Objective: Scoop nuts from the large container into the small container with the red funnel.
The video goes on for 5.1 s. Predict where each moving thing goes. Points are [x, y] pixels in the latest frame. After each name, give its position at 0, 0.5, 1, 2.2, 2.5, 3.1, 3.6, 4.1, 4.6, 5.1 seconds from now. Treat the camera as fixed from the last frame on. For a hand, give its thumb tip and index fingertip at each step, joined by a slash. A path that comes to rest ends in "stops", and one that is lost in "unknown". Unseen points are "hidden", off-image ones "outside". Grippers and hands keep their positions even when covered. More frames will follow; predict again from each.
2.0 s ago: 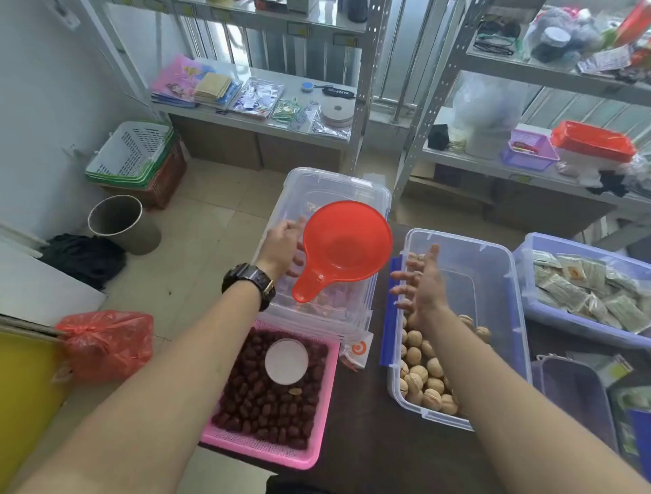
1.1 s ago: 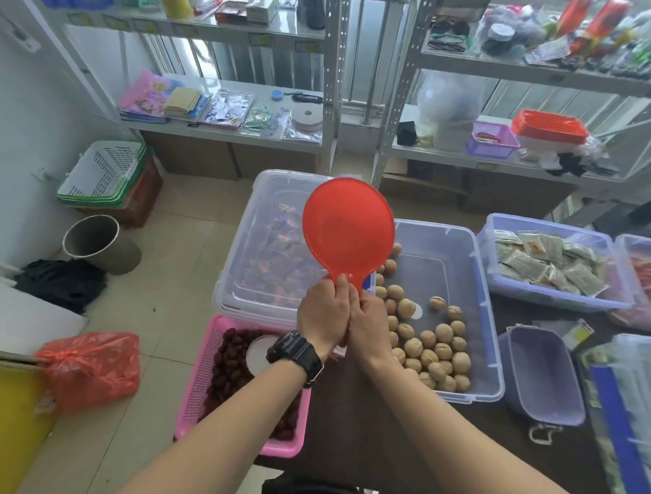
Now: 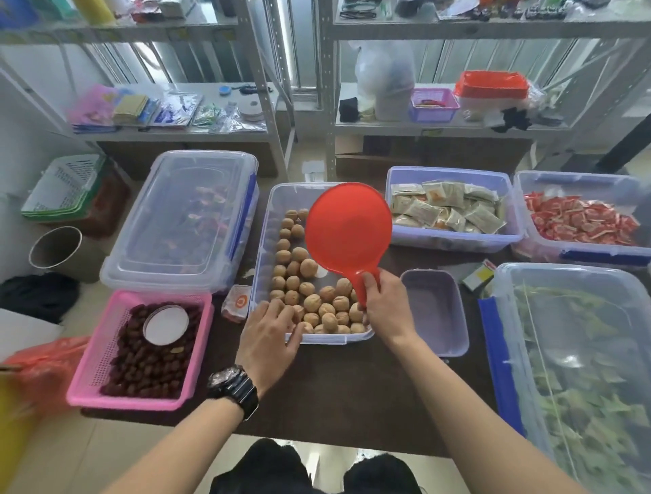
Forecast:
red plastic funnel scoop: [349, 231] [326, 235] [316, 260] [328, 283] [322, 287] [307, 283] [306, 274] [323, 266] [387, 291] [445, 327]
scoopful of walnuts: hidden hidden hidden hidden hidden [286, 267] [295, 255] [322, 246] [387, 272] [440, 313]
left hand: [300, 325]/[293, 326] [293, 315]/[288, 322] [296, 320]/[288, 333] [298, 336]/[288, 324] [299, 332]/[288, 322] [299, 334]/[286, 325] [298, 330]/[291, 324] [331, 375]/[337, 361] [414, 326]/[400, 331] [401, 338]/[388, 348]
right hand: [366, 269]/[361, 288] [342, 263]/[342, 272] [343, 281]/[344, 281] [355, 265]/[356, 279] [355, 288]/[358, 298] [322, 293]/[318, 302] [333, 282]/[327, 292] [360, 279]/[352, 284] [431, 306]/[419, 314] [481, 343]/[474, 357]

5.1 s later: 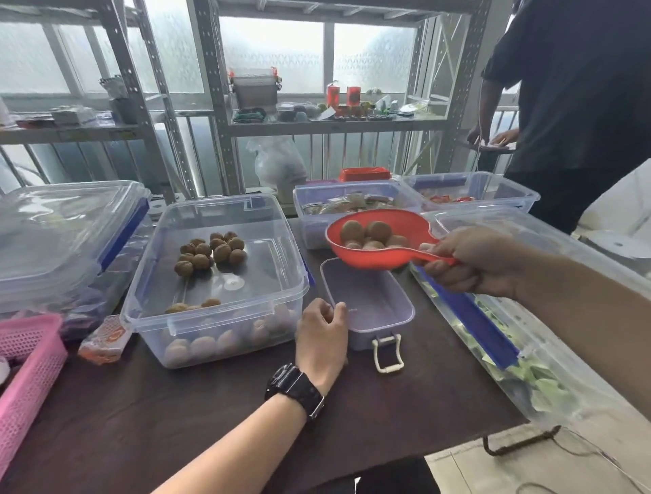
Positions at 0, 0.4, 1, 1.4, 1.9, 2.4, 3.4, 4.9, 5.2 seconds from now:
red plastic funnel scoop: [380, 239] [394, 262] [382, 252] [390, 211] [250, 193] [228, 212] [201, 263] [392, 240] [393, 245]
scoopful of walnuts: [371, 236] [389, 272] [357, 294] [352, 296] stops
scoopful of walnuts: hidden hidden hidden hidden hidden hidden [178, 281] [382, 249] [377, 267]
left hand: [343, 301]/[333, 323] [341, 300]/[340, 323] [339, 302]/[345, 320] [350, 291]/[355, 310] [295, 307]/[313, 340] [183, 316]/[216, 354] [181, 312]/[225, 353] [341, 307]/[343, 336] [334, 306]/[340, 335]
right hand: [421, 247]/[420, 259] [433, 274]/[442, 298] [427, 278]/[426, 274] [445, 251]/[446, 246] [316, 224]/[311, 221] [254, 213]/[253, 215] [235, 254]/[238, 270] [433, 243]/[440, 258] [434, 249]/[447, 273]

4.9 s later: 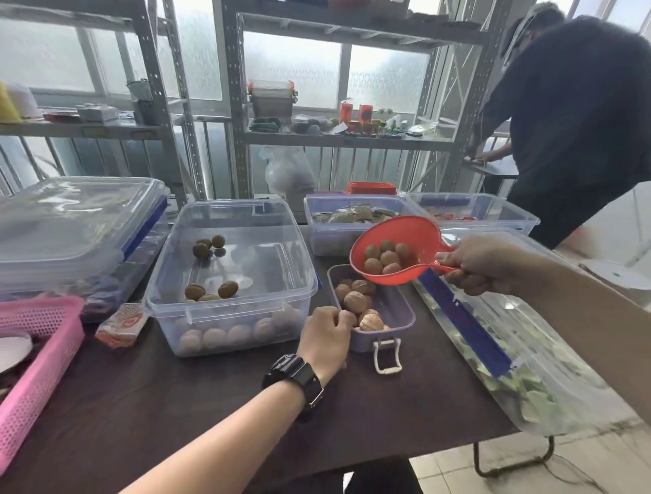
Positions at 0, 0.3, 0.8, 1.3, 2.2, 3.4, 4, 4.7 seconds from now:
red plastic funnel scoop: [398, 251] [399, 254] [401, 248] [398, 244] [336, 202] [208, 262] [208, 256] [391, 247]
scoopful of walnuts: [388, 258] [382, 274] [381, 280] hidden hidden hidden hidden hidden
scoopful of walnuts: hidden hidden hidden hidden hidden hidden [182, 258] [376, 256]
left hand: [346, 310]/[346, 338] [339, 309]/[344, 336] [342, 311]/[336, 321] [383, 346]/[348, 291] [335, 332]/[310, 309] [231, 306]/[258, 330] [241, 307]/[268, 321] [378, 320]/[326, 273]
right hand: [436, 256]/[442, 270] [437, 262]/[448, 284] [439, 256]/[444, 265] [440, 252]/[442, 259] [376, 218]/[386, 239] [252, 260]/[258, 270] [255, 261]/[247, 268] [427, 258]/[433, 273]

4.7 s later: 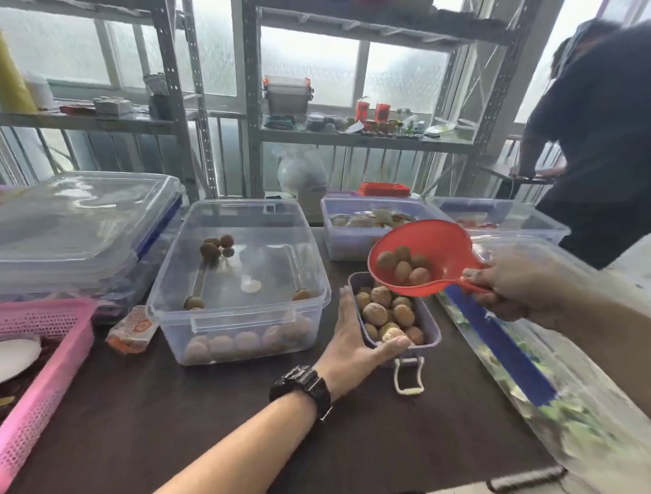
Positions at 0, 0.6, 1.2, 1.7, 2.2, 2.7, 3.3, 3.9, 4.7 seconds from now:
red plastic funnel scoop: [422, 258] [433, 269] [427, 262] [426, 256] [429, 260] [440, 270] [425, 233] [251, 240] [245, 279]
scoopful of walnuts: [405, 267] [418, 286] [408, 287] [411, 281] [408, 290] [415, 298] hidden hidden hidden
left hand: [408, 338]/[349, 282] [352, 274]/[343, 264] [354, 280]/[350, 261] [353, 277]/[349, 261] [353, 280]/[347, 261] [357, 281]/[351, 259] [355, 292]/[351, 261] [227, 306]/[266, 336] [244, 316]/[266, 334]
right hand: [461, 272]/[470, 288] [478, 290]/[498, 317] [471, 282]/[483, 309] [472, 277]/[481, 300] [476, 281]/[491, 304] [496, 296]/[509, 314] [478, 268]/[492, 282] [310, 223]/[306, 230] [285, 272]/[299, 284]

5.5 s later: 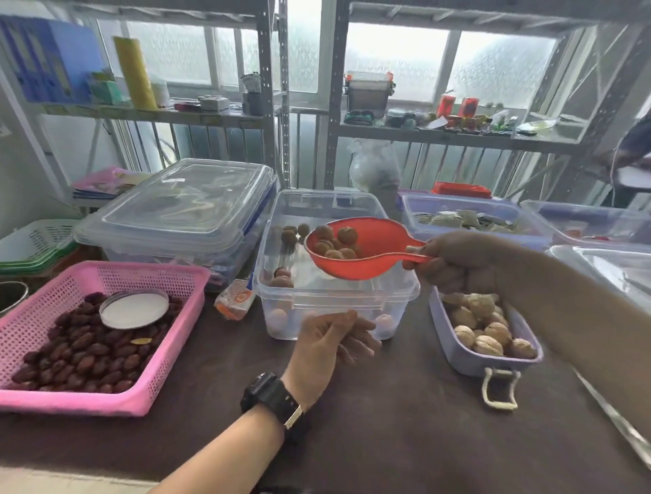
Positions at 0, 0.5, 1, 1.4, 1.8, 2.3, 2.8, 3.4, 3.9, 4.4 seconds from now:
red plastic funnel scoop: [359, 247] [532, 247] [531, 253] [525, 248] [523, 249] [541, 255] [567, 263] [572, 262] [563, 252] [550, 255]
scoopful of walnuts: [335, 243] [504, 249] [502, 268] [500, 263] [493, 275] [507, 281] [524, 295] [527, 294] [525, 282] [515, 286]
left hand: [351, 305]/[371, 324] [447, 292]/[433, 279] [436, 260]/[435, 256] [432, 259]/[439, 251] [431, 257]/[442, 249] [431, 259]/[444, 250] [432, 258]/[443, 251] [436, 257]/[444, 248] [434, 261]/[444, 251] [449, 265]/[448, 243]
right hand: [409, 253]/[407, 267] [590, 256]/[590, 283] [586, 268]/[590, 293] [580, 264]/[597, 291] [581, 265]/[594, 293] [601, 270]/[619, 300] [629, 276]/[646, 311] [632, 277]/outside [621, 269]/[629, 304] [610, 274]/[621, 308]

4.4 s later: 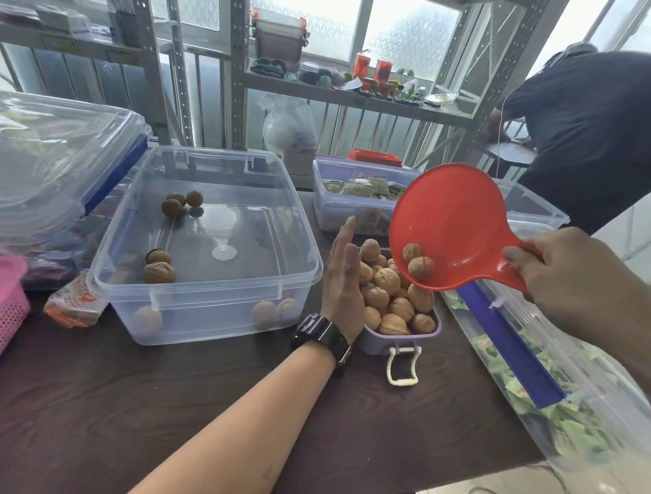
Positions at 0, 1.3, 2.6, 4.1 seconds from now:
red plastic funnel scoop: [451, 228] [437, 219] [212, 215] [411, 188]
left hand: [352, 242]/[355, 215] [348, 234]/[354, 220] [116, 262]/[136, 260] [85, 261]/[93, 239]
right hand: [501, 246]/[508, 280] [490, 235]/[502, 263] [262, 205]/[255, 207] [451, 205]/[454, 235]

